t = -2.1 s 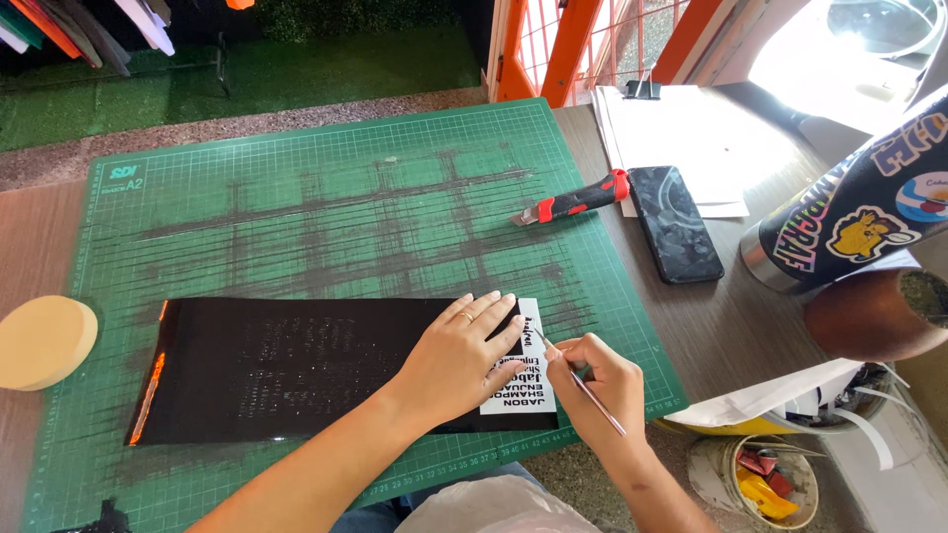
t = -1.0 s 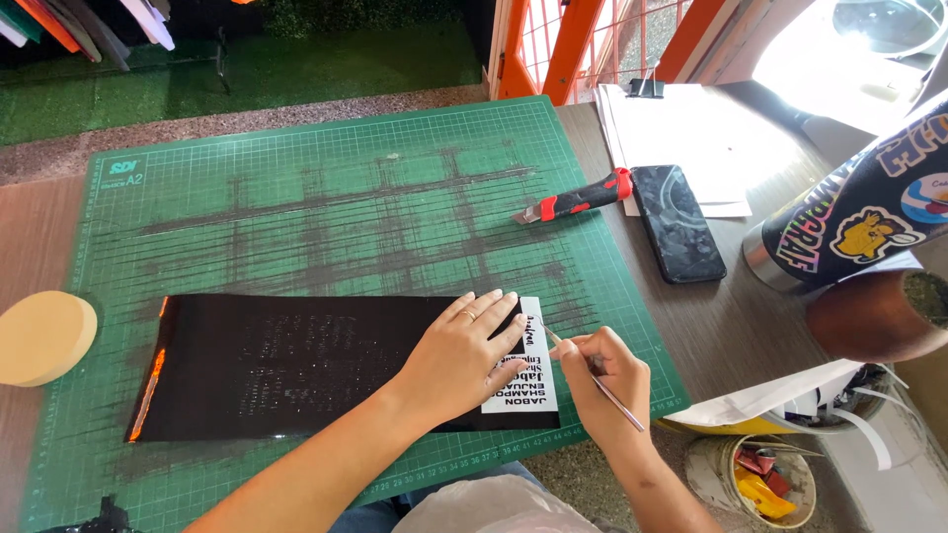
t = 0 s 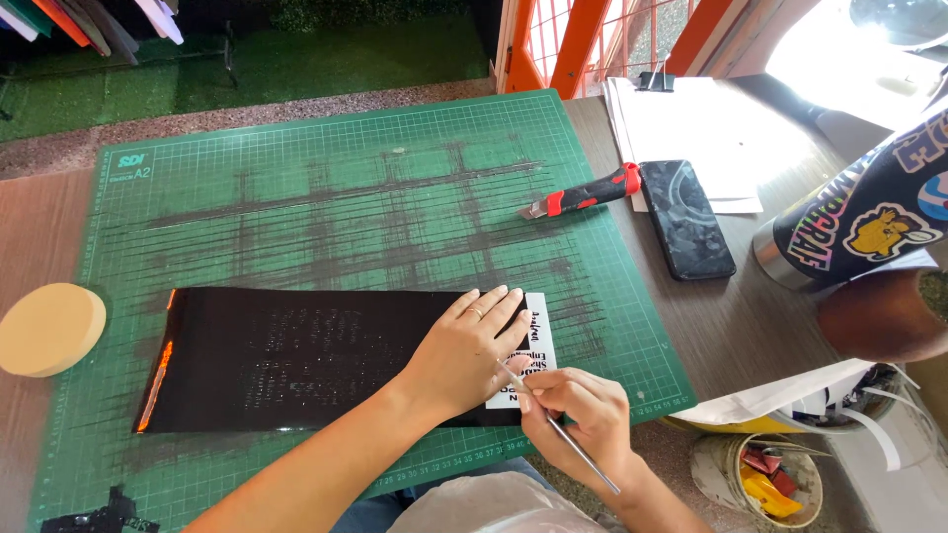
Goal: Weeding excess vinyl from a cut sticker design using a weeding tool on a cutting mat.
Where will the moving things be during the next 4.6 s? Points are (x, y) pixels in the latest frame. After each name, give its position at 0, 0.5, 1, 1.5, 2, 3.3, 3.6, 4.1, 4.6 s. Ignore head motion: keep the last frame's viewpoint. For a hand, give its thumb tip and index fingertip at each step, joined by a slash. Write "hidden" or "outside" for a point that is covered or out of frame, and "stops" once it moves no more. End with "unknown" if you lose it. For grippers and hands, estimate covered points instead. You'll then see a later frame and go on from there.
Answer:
metal weeding tool: (558, 428) (587, 397) (582, 397) (576, 402) (581, 398) (577, 400) (586, 396) stops
right hand: (523, 392)/(549, 415) (560, 365)/(570, 384) (555, 367)/(569, 386) (549, 370)/(570, 392) (555, 365)/(566, 384) (552, 369)/(566, 389) (558, 365)/(569, 388) (555, 363)/(561, 380) (557, 365)/(571, 393)

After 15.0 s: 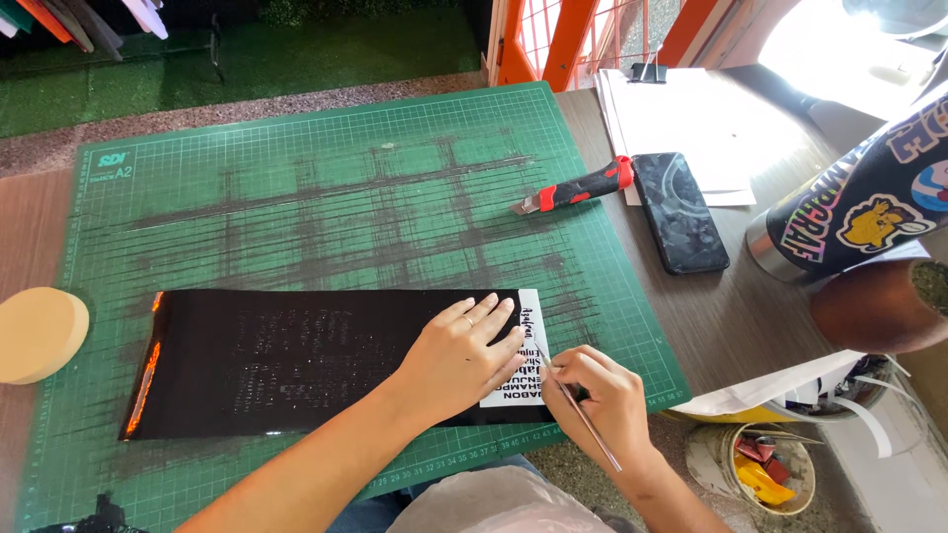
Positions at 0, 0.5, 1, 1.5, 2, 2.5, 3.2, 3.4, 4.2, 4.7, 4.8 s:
metal weeding tool: (578, 409) (581, 401) (588, 415) (541, 444) (595, 375) (574, 364) (558, 369) stops
left hand: (523, 359)/(517, 334) (523, 358)/(517, 334) (522, 358)/(517, 333) (518, 356)/(516, 333) (452, 298)/(461, 289) (488, 355)/(487, 312) (504, 342)/(514, 289) (506, 342)/(508, 292) (500, 311)/(496, 298) (481, 297)/(492, 301) (482, 297)/(491, 300)
right hand: (545, 370)/(566, 389) (549, 365)/(568, 390) (550, 371)/(563, 390) (499, 410)/(526, 428) (572, 363)/(570, 349) (548, 347)/(555, 354) (540, 357)/(543, 359) (542, 357)/(548, 362) (549, 351)/(557, 363) stops

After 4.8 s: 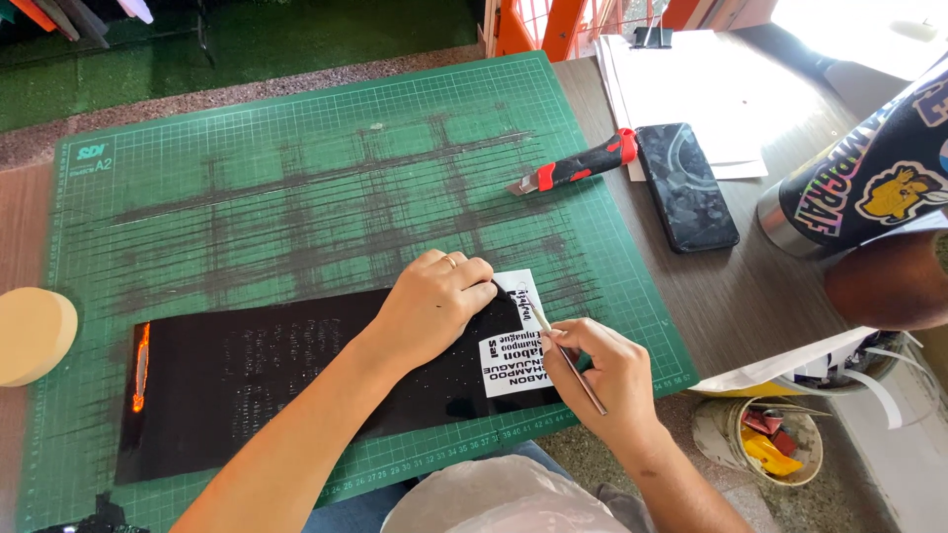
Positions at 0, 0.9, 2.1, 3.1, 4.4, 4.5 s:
metal weeding tool: (566, 358) (567, 360) (602, 326) (594, 349) stops
left hand: (480, 286)/(489, 289) (471, 302)/(474, 309) (470, 308)/(472, 316) (463, 314)/(475, 312) (460, 315)/(467, 321) (457, 317)/(466, 322)
right hand: (548, 342)/(556, 352) (549, 344)/(554, 352) (578, 321)/(564, 296) (555, 331)/(563, 337) stops

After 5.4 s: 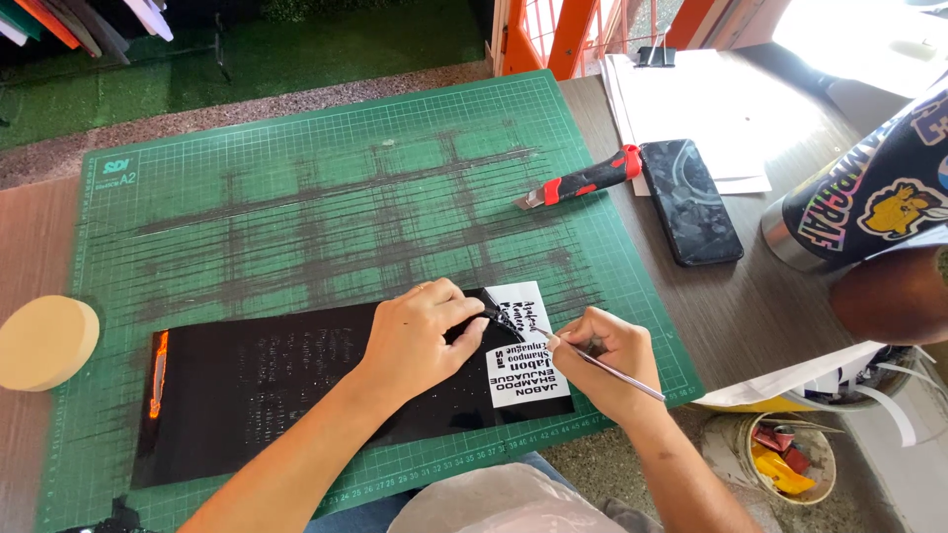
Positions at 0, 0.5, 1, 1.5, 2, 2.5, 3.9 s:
metal weeding tool: (597, 363) (596, 364) (596, 363) (585, 375) (610, 372) (609, 380) (548, 296)
black vinyl scrap: (501, 318) (495, 314) (495, 318) (496, 314) (497, 295) (496, 298) (502, 292)
left hand: (481, 319)/(480, 317) (502, 320)/(484, 305) (484, 318)/(489, 291) (489, 317)/(488, 291) (494, 304)/(504, 282) (501, 293)/(504, 297) (496, 315)/(495, 281)
right hand: (561, 343)/(568, 351) (557, 344)/(566, 351) (562, 344)/(567, 344) (540, 347)/(555, 353) (562, 339)/(575, 346) (572, 363)/(584, 357) (543, 285)/(533, 292)

